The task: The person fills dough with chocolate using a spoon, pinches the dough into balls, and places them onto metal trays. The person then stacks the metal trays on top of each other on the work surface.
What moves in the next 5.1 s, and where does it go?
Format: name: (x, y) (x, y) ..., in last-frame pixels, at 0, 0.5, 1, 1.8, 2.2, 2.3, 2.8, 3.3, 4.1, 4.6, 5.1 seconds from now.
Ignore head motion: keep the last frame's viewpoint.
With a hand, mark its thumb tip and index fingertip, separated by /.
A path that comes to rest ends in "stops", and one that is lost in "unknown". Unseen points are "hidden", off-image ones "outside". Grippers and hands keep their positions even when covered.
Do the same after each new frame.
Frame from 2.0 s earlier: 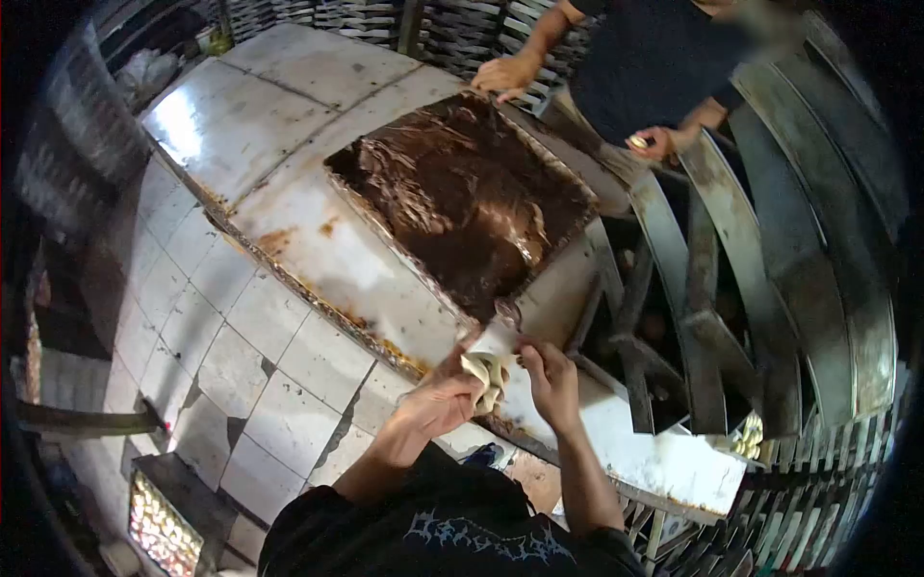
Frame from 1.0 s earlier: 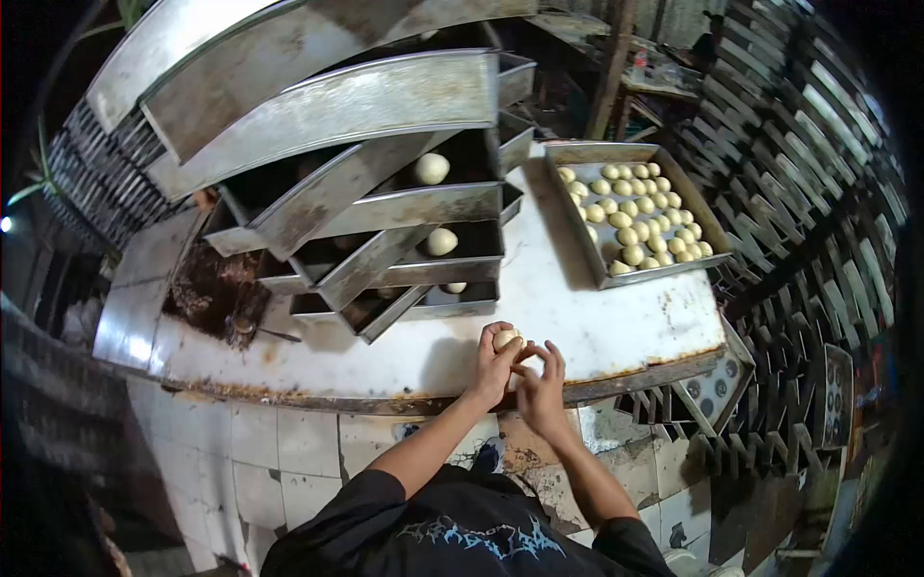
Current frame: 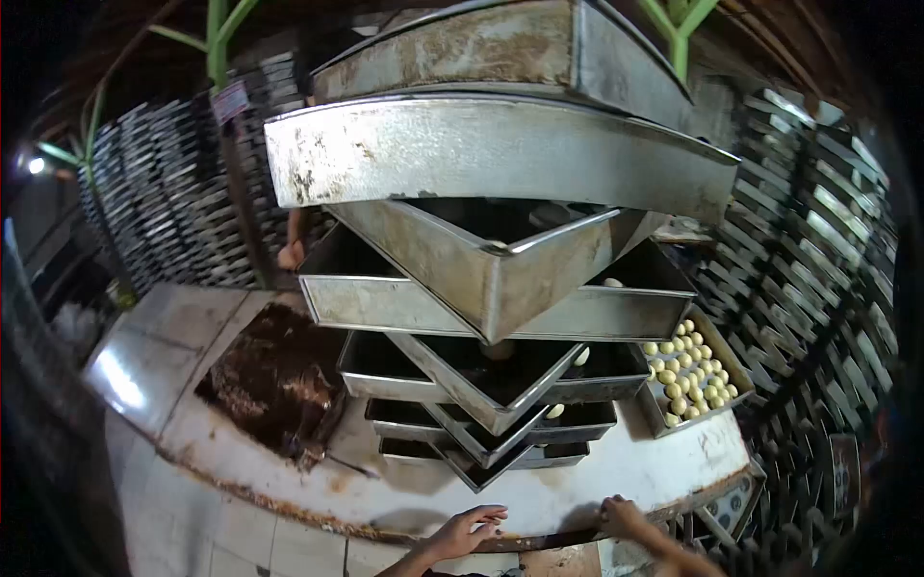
metal spoon: (344, 463) (344, 463) (344, 463) (344, 463) (344, 463) (344, 463) (321, 429) (289, 460) (344, 457) stops
pale dough ball: hidden hidden hidden (572, 504) (383, 542) (331, 541) (292, 500) (252, 462) (318, 506) (542, 518) (616, 476)
left hand: (492, 522)/(503, 505) (444, 532)/(459, 518) (459, 519)/(463, 506) (549, 509)/(564, 503) (374, 545)/(383, 527) (324, 544)/(332, 524) (295, 515)/(283, 487) (236, 472)/(244, 457) (307, 497)/(316, 484) (535, 515)/(540, 498) (620, 476)/(619, 465)
right hand: (595, 524)/(601, 512) (537, 11)/(528, 18) (768, 162)/(768, 164) (594, 512)/(597, 503) (382, 491)/(386, 478) (342, 473)/(346, 457) (277, 436)/(286, 436) (290, 462)/(287, 455) (324, 522)/(313, 506) (562, 516)/(552, 505) (640, 497)/(640, 494)

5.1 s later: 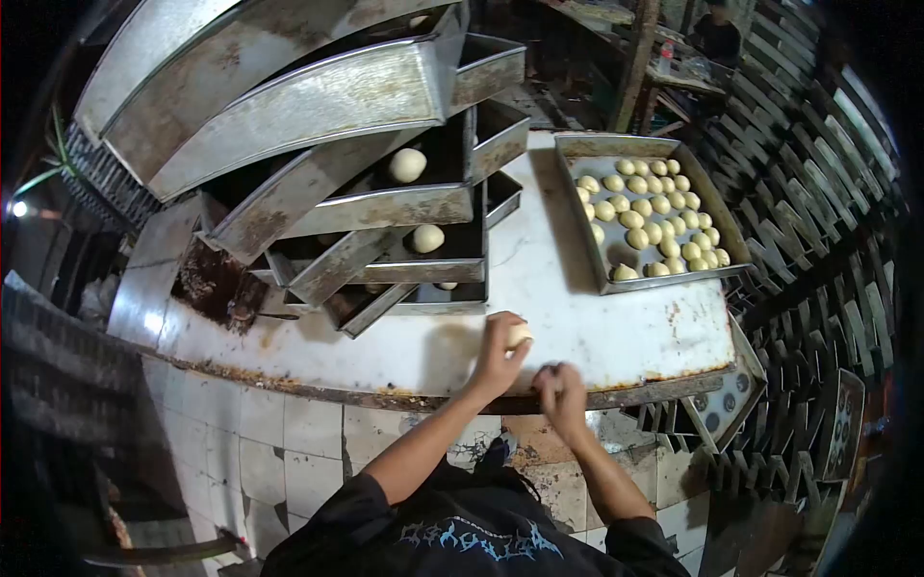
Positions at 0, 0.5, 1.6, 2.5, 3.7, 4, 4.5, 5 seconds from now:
metal spoon: (271, 317) (271, 317) (271, 317) (271, 317) (271, 317) (262, 314) (247, 279) (214, 322)
pale dough ball: (515, 336) hidden (246, 174) hidden hidden hidden hidden hidden
pale dough ball: (624, 273) (624, 273) (624, 273) (624, 273) (282, 386) (276, 384) (242, 361) (211, 340)
left hand: (521, 337)/(520, 323) (406, 395)/(402, 370) (378, 402)/(376, 374) (389, 396)/(388, 366) (282, 392)/(290, 381) (262, 388)/(257, 372) (205, 371)/(211, 351) (178, 352)/(184, 336)
right hand: (546, 372)/(547, 369) (542, 378)/(543, 364) (239, 162)/(278, 121) (650, 31)/(651, 39) (239, 378)/(240, 369) (244, 322)/(244, 306) (224, 285)/(227, 277) (187, 324)/(189, 323)

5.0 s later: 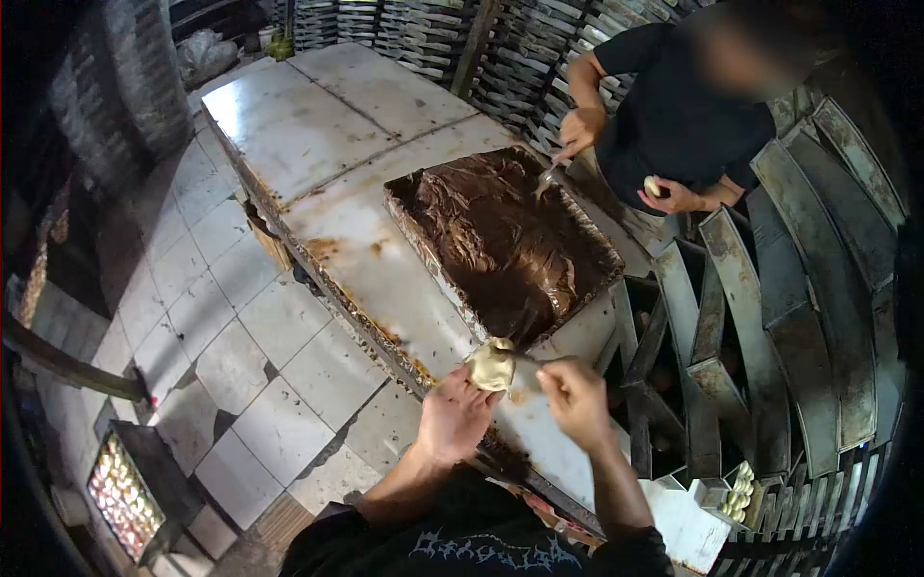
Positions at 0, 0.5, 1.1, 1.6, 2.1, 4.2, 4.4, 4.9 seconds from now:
metal spoon: (523, 358) (544, 365) (544, 379) stops
pale dough ball: (491, 366) (493, 404) (645, 510) (712, 542) (687, 526) hidden hidden hidden
left hand: (459, 365)/(484, 348) (490, 408)/(479, 353) (639, 510)/(646, 484) (702, 535)/(705, 528) (681, 527)/(700, 510) unknown
right hand: (547, 371)/(548, 371) (548, 379)/(551, 371) (634, 535)/(645, 523) (706, 553)/(712, 545) (704, 521)/(702, 519) unknown

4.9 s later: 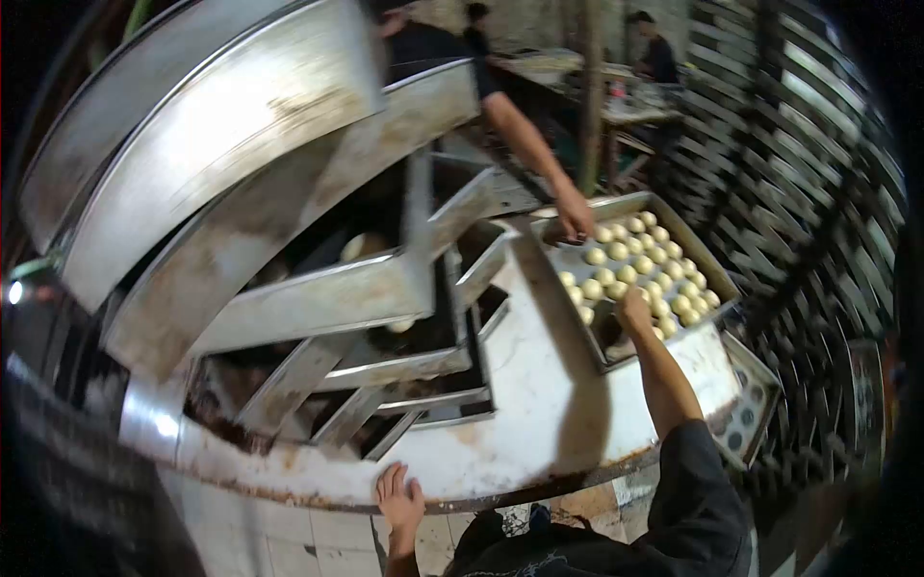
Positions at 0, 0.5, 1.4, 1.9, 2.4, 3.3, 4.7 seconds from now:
metal spoon: (292, 440) (292, 440) (261, 460) (258, 435) (253, 451) (296, 434) (296, 434)
pale dough ball: (571, 408) (427, 500) (283, 492) (246, 485) (186, 458) (299, 502) hidden
left hand: (414, 478)/(405, 466) (399, 512)/(435, 499) (264, 497)/(262, 483) (247, 488)/(249, 476) (186, 466)/(191, 451) (301, 505)/(302, 483) (401, 506)/(376, 487)
right hand: (624, 294)/(628, 294) (458, 511)/(454, 508) (245, 465)/(246, 458) (245, 439)/(243, 429) (243, 453)/(239, 450) (312, 518)/(296, 505) (506, 474)/(502, 468)

